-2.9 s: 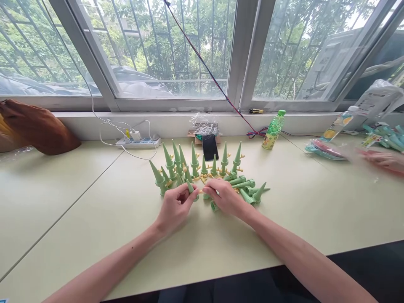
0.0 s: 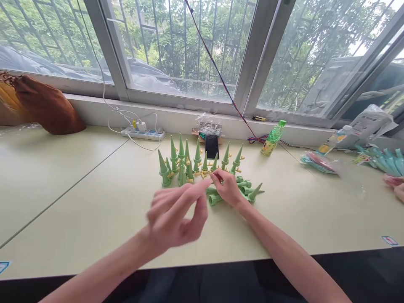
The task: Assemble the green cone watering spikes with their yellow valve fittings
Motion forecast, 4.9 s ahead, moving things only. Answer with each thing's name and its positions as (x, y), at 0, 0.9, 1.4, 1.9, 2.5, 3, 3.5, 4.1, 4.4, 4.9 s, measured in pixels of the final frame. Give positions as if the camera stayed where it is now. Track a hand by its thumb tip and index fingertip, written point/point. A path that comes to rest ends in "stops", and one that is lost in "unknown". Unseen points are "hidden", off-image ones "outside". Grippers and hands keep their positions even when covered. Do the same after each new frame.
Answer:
green cone watering spike: hidden (210, 186) (210, 180) (211, 182) (203, 180) stops
left hand: (186, 212)/(190, 204) (208, 190)/(215, 187) (209, 182)/(211, 179) (212, 189)/(214, 187) (208, 182)/(204, 185) (209, 181)/(205, 186) (208, 181)/(204, 187) (205, 177)/(200, 185) (203, 175)/(198, 183) (203, 175)/(200, 181)
right hand: (213, 175)/(212, 182) (220, 169)/(218, 173) (222, 168)/(220, 166) (218, 170)/(215, 171) (214, 181)/(208, 178) (210, 183)/(208, 185) (211, 181)/(210, 187) (213, 176)/(212, 175) (211, 178)/(209, 179) (211, 178)/(209, 178)

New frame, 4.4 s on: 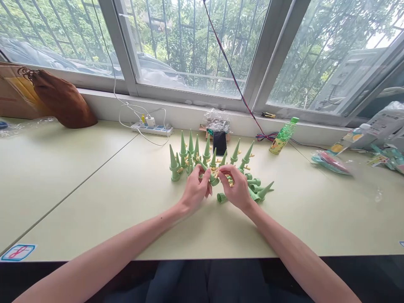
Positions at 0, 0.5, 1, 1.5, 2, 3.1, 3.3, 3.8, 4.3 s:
left hand: (212, 169)/(207, 177) (212, 169)/(209, 176) (214, 170)/(208, 177) (212, 169)/(207, 176) (211, 171)/(203, 178) (214, 179)/(214, 182) (212, 175)/(216, 174) (215, 171)/(220, 189) (223, 183)/(220, 182)
right hand: (221, 173)/(219, 174) (221, 173)/(219, 173) (220, 173)/(219, 174) (221, 173)/(216, 173) (221, 173)/(216, 175) (218, 172)/(219, 183) (224, 168)/(222, 176) (225, 169)/(222, 176) (222, 172)/(221, 180)

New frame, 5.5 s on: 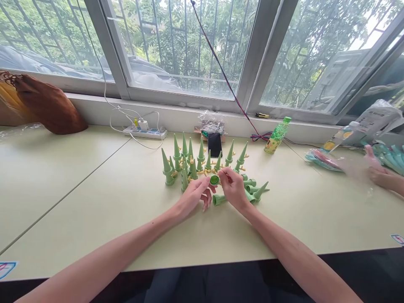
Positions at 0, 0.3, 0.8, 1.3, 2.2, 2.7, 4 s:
left hand: (211, 177)/(214, 192) (217, 186)/(217, 185) (215, 188)/(220, 180) (210, 174)/(212, 197) (218, 186)/(212, 191) (216, 186)/(214, 187) (214, 180)/(214, 192)

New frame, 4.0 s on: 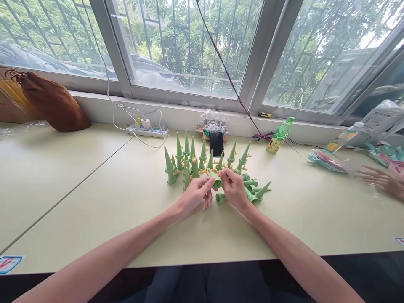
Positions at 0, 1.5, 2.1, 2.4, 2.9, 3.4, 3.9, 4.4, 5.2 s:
left hand: (216, 179)/(216, 191) (213, 175)/(216, 194) (218, 183)/(212, 189) (217, 185)/(213, 186) (213, 182)/(219, 175) (212, 174)/(214, 194) (219, 186)/(216, 191) (214, 184)/(221, 177) (218, 181)/(213, 194)

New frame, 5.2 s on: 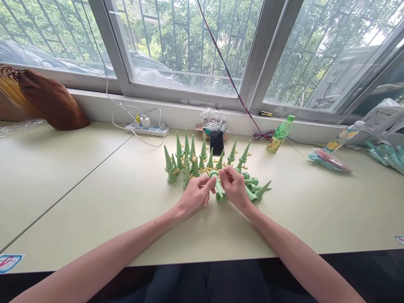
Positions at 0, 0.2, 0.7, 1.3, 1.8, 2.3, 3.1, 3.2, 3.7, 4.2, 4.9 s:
green cone watering spike: (216, 183) (216, 183) (217, 178) (217, 179) (215, 177) (216, 177) (212, 175) (213, 175) (212, 175) (211, 174) (207, 178)
yellow valve fitting: hidden (220, 179) hidden hidden hidden hidden hidden hidden hidden hidden (212, 183)
left hand: (218, 180)/(213, 192) (221, 185)/(213, 189) (215, 183)/(219, 182) (212, 174)/(212, 187) (219, 182)/(218, 188) (216, 184)/(221, 183) (216, 179)/(215, 188) (216, 179)/(213, 189) (216, 181)/(212, 191) (215, 178)/(213, 184) (210, 182)/(210, 182)
right hand: (221, 171)/(222, 179) (220, 171)/(223, 180) (220, 170)/(224, 182) (223, 170)/(224, 180) (220, 173)/(222, 183) (220, 172)/(222, 183) (212, 179)/(219, 186) (210, 181)/(220, 187) (209, 182)/(220, 189) (210, 180)/(217, 185) (221, 171)/(217, 168)

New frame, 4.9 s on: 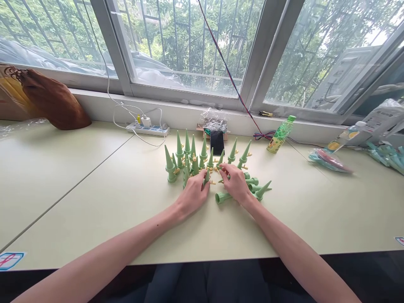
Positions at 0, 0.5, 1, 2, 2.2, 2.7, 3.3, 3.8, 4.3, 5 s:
yellow valve fitting: (212, 183) (212, 182) (212, 182) (212, 184) (212, 183) (210, 178) stops
left hand: (210, 181)/(210, 181) (214, 181)/(210, 168) (212, 182)/(209, 168) (212, 185)/(209, 167) (210, 186)/(210, 169) (212, 181)/(211, 171) (215, 178)/(209, 169) (214, 177)/(208, 168) (213, 177)/(209, 168) (212, 179)/(211, 174)
right hand: (221, 170)/(217, 167) (220, 173)/(212, 169) (220, 174)/(213, 170) (221, 168)/(214, 168) (221, 168)/(214, 169) (221, 169)/(216, 170) (220, 170)/(216, 171) (216, 172)/(215, 175) (215, 175)/(211, 174) (214, 174)/(214, 178)

